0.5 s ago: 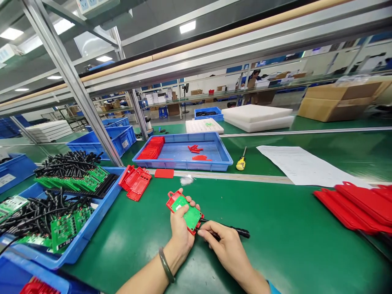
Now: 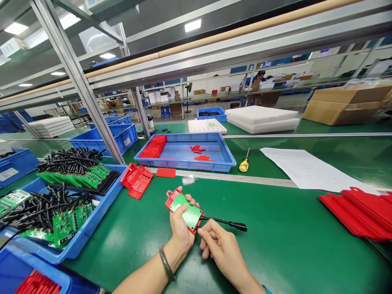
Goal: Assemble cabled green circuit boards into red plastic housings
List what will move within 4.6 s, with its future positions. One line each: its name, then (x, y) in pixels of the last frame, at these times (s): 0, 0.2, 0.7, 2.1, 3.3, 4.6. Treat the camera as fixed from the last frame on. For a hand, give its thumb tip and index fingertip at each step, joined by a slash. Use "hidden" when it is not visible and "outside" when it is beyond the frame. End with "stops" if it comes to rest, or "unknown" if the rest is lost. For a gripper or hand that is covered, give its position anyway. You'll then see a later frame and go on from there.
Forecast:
green circuit board with black cables: (186, 212) (187, 211) (187, 214) (185, 215) (197, 216) (202, 209)
red plastic housing: (184, 211) (185, 211) (184, 212) (183, 213) (196, 214) (202, 208)
left hand: (189, 204)/(180, 188) (188, 204)/(180, 189) (188, 206)/(181, 190) (185, 202)/(181, 190) (203, 210)/(204, 199) (209, 214)/(209, 206)
right hand: (199, 228)/(202, 239) (202, 231)/(204, 237) (194, 227)/(196, 240) (204, 223)/(203, 236) (203, 222)/(205, 227) (208, 219)/(211, 220)

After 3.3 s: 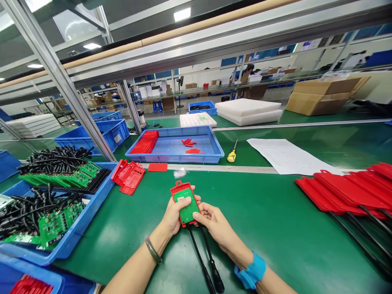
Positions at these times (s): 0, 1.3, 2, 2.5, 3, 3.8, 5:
green circuit board with black cables: (186, 206) (192, 199) (201, 211) (191, 202) (190, 201) (194, 204) hidden
red plastic housing: (186, 204) (191, 198) (201, 209) (192, 202) (190, 200) (194, 202) (201, 209)
flat red plastic cover: (157, 167) (157, 167) (157, 167) (157, 167) (155, 168) (217, 168) (201, 210)
left hand: (192, 200)/(194, 190) (197, 203)/(198, 196) (207, 215)/(208, 203) (197, 205)/(197, 199) (190, 201)/(195, 195) (198, 206)/(200, 200) (199, 203)/(206, 200)
right hand: (192, 211)/(195, 215) (197, 208)/(201, 209) (201, 203)/(195, 197) (188, 224)/(189, 201) (164, 174)/(164, 171) (225, 166)/(214, 167) (205, 198)/(204, 190)

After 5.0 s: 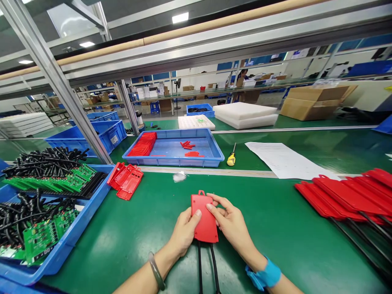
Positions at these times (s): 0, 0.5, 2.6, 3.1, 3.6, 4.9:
red plastic housing: (204, 216) (205, 218) (204, 219) (206, 219) (196, 223) (194, 216)
flat red plastic cover: (205, 218) (207, 220) hidden hidden hidden (197, 221)
right hand: (208, 204)/(206, 196) (209, 204)/(200, 203) (209, 230)/(204, 223) (208, 230)/(207, 224) (204, 233)/(205, 221) (204, 217)/(193, 208)

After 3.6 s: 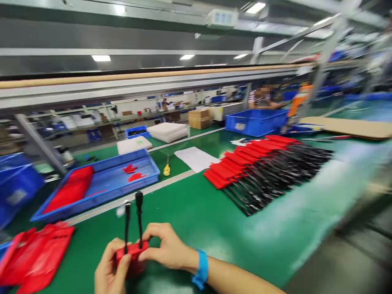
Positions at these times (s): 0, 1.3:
left hand: (129, 253)/(127, 254) (127, 238)/(131, 231)
right hand: (134, 264)/(140, 249) (141, 243)/(133, 240)

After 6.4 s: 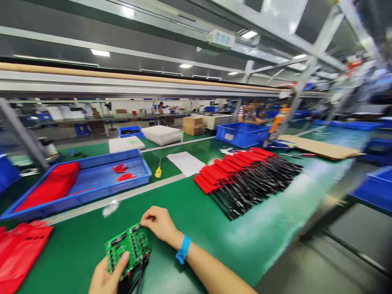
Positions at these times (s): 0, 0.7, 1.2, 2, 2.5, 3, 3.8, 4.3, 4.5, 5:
green circuit board with black cables: (119, 252) (97, 245) (96, 246) (96, 246) (88, 244) (92, 244) (44, 268) stops
green circuit board with black cables: (139, 242) (115, 230) (115, 238) (111, 242) (108, 229) (117, 227) (130, 215) (136, 212) (139, 204) (116, 245)
red plastic housing: hidden hidden hidden hidden hidden hidden (1, 254) (79, 243) (103, 239) (110, 253)
left hand: (131, 254)/(131, 251) (105, 235)/(107, 234) (105, 235)/(108, 232) (106, 236)/(107, 232) (97, 232)/(101, 232) (95, 236)/(106, 234) (40, 246)/(18, 236) unknown
right hand: (141, 222)/(141, 225) (110, 202)/(113, 201) (103, 228)/(99, 231) (103, 223)/(102, 229) (113, 202)/(116, 201) (115, 223)/(115, 246) (137, 222)/(131, 223) (153, 205)/(133, 213) (155, 196)/(139, 210) (125, 265)/(116, 239)

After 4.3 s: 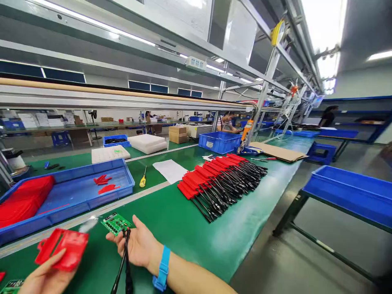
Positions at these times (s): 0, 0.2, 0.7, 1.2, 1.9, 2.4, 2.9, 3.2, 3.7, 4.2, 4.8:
green circuit board with black cables: (116, 224) (120, 214) (92, 262) (89, 270) (93, 277) (65, 283) (65, 283) (65, 285) (63, 286) (68, 284) (68, 282)
red plastic housing: (46, 268) (77, 259) (84, 272) (81, 269) (88, 276) (61, 283) (62, 284) (61, 287) (58, 286) (64, 284) (64, 281)
right hand: (136, 215)/(113, 225) (137, 205)/(120, 220) (102, 283)/(92, 255) (102, 281)/(93, 266) (97, 267)/outside (95, 285)/(95, 287) (93, 293)/outside outside (95, 281)/(96, 278) (96, 278)/(99, 284) (94, 270)/(100, 291)

